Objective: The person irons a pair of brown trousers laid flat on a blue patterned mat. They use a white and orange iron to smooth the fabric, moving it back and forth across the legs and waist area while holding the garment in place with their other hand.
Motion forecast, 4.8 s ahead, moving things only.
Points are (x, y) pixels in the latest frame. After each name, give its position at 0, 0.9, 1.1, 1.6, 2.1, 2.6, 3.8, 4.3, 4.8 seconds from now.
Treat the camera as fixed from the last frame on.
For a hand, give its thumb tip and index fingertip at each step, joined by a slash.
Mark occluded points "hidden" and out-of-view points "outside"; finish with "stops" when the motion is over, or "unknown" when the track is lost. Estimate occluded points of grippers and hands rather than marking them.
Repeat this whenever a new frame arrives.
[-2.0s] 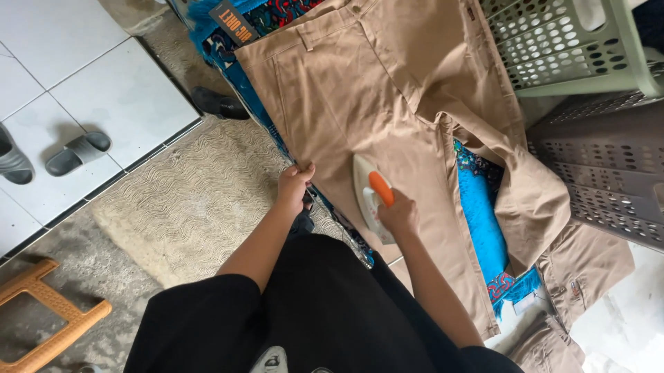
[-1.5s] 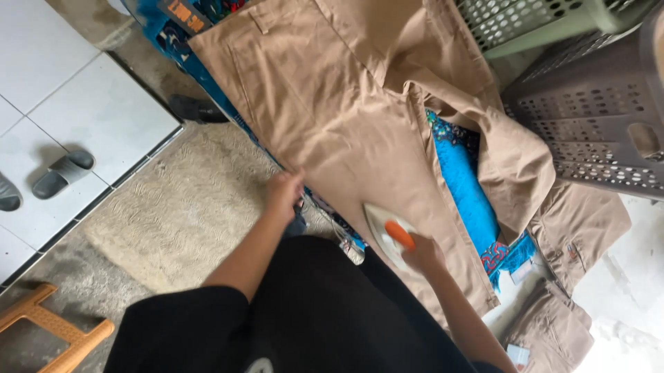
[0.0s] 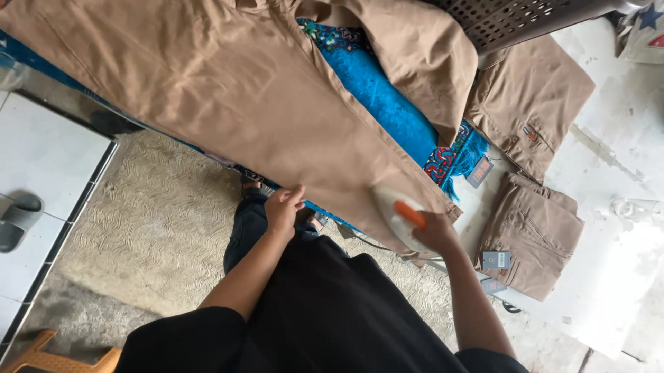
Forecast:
white and orange iron: (405, 217) (384, 205) (342, 168) (223, 92) (211, 46) (192, 16) (169, 5) (149, 38) (151, 32)
brown trousers: (265, 62) (252, 40) (243, 20) (249, 23) (241, 19) (249, 21) (269, 38) (262, 30) (273, 43)
left hand: (303, 185)/(298, 190) (168, 99)/(156, 101) (103, 65)/(92, 63) (48, 31)/(41, 39) (30, 28)/(31, 39) (21, 54)/(23, 61) outside outside outside
right hand: (413, 231)/(412, 216) (393, 218)/(391, 201) (350, 180)/(351, 166) (229, 101)/(239, 87) (210, 48)/(223, 36) (194, 16)/outside (170, 10)/(188, 5) (154, 45)/(167, 43) (148, 40)/(169, 39)

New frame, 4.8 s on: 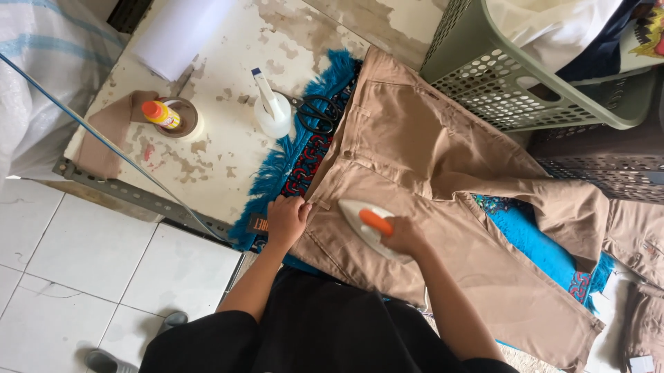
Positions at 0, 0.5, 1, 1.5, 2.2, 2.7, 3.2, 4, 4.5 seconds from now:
white and orange iron: (372, 227) (373, 212) (366, 204) (384, 203) (417, 212) (434, 226) (384, 243) (356, 235) (347, 243)
left hand: (311, 204)/(302, 207) (322, 213)/(326, 192) (330, 222)/(330, 196) (330, 222)/(330, 196) (331, 223)/(332, 196) (333, 224)/(334, 196) (321, 224)/(311, 200) (313, 229)/(302, 204) (302, 228)/(287, 223)
right hand: (379, 239)/(383, 227) (377, 222)/(384, 212) (370, 210)/(376, 202) (391, 210)/(397, 199) (425, 222)/(430, 210) (442, 235)/(448, 221) (394, 256)/(395, 245) (369, 247)/(368, 236) (361, 256)/(358, 244)

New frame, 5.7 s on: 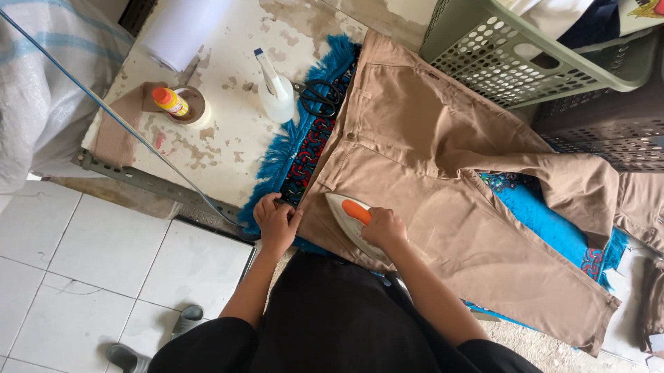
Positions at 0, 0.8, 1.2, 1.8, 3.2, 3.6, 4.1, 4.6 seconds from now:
white and orange iron: (355, 220) (351, 226) (355, 238) (356, 231) (353, 229) (377, 249) (372, 262) (357, 250)
left hand: (300, 210)/(290, 216) (300, 211)/(289, 216) (300, 210)/(290, 216) (301, 211)/(290, 216) (308, 228)/(288, 222) (308, 230)/(278, 222) (310, 222)/(297, 226) (307, 226)/(295, 226)
right hand: (364, 228)/(366, 217) (364, 236)/(363, 228) (370, 248)/(368, 240) (370, 241)/(370, 234) (359, 240)/(364, 227) (384, 261)/(389, 248) (372, 264)/(383, 261) (352, 251)/(366, 242)

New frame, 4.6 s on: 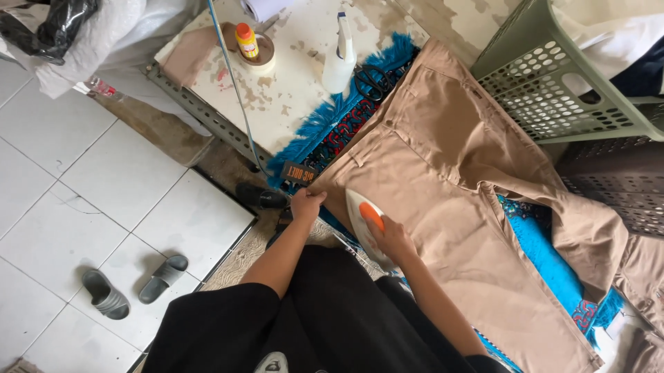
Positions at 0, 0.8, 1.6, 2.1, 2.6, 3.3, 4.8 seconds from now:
white and orange iron: (368, 224) (373, 234) (371, 215) (378, 231) (415, 264) (450, 276) (439, 245)
right hand: (365, 221)/(378, 221) (370, 232)/(385, 233) (367, 209)/(380, 213) (380, 230)/(388, 233) (419, 260)/(422, 268) (459, 268)/(456, 278) (453, 233)/(445, 250)

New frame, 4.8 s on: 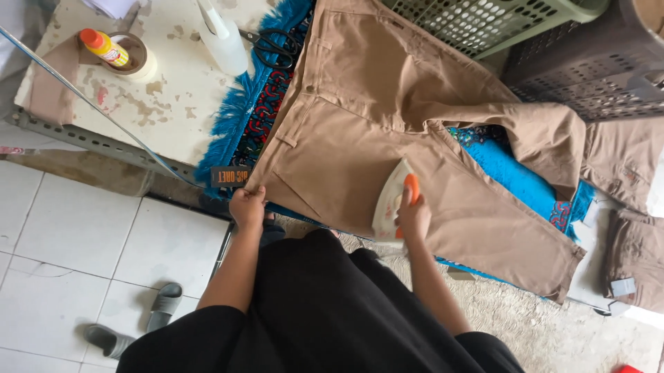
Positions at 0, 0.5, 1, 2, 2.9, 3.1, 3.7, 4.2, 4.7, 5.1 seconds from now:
white and orange iron: (396, 202) (389, 214) (380, 222) (392, 202) (378, 215) (397, 179) (404, 152) (358, 133) (343, 140) (330, 178)
left hand: (265, 186)/(258, 194) (263, 189)/(244, 186) (292, 187)/(273, 159) (291, 188)/(273, 159) (293, 188)/(274, 158) (293, 188)/(274, 158) (293, 187)/(274, 156) (260, 191)/(246, 173) (253, 181)/(253, 187) (257, 182)/(257, 186)
right hand: (405, 187)/(405, 204) (392, 202)/(396, 220) (382, 228)/(388, 226) (399, 210)/(400, 199) (390, 225)/(389, 214) (401, 185)/(405, 171) (406, 163)/(411, 147) (361, 139)/(363, 127) (349, 142)/(353, 136) (327, 186)/(336, 177)

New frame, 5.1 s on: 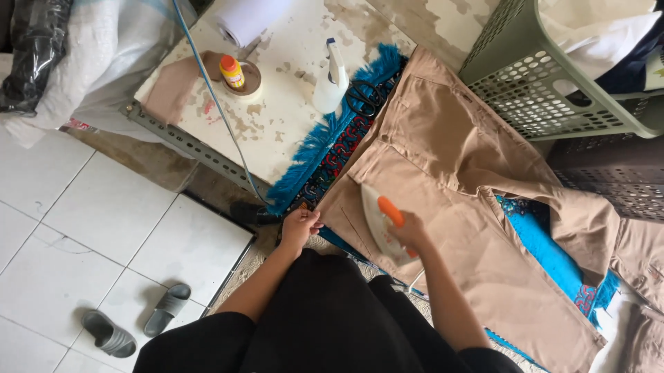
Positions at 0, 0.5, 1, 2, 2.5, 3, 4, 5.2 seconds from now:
white and orange iron: (386, 222) (390, 198) (378, 212) (376, 249) (383, 248) (377, 238) (376, 211) (371, 213)
left hand: (320, 211)/(315, 215) (329, 217)/(325, 209) (338, 221)/(343, 215) (352, 185)/(353, 160) (350, 185)/(352, 183) (297, 159)/(286, 144) (321, 213)/(312, 221) (320, 214)/(314, 219)
right hand: (384, 228)/(390, 221) (393, 202)/(394, 201) (381, 216)/(384, 215) (379, 257)/(386, 252) (385, 255)/(395, 251) (375, 242)/(386, 238) (379, 214)/(384, 210) (375, 220)/(383, 214)

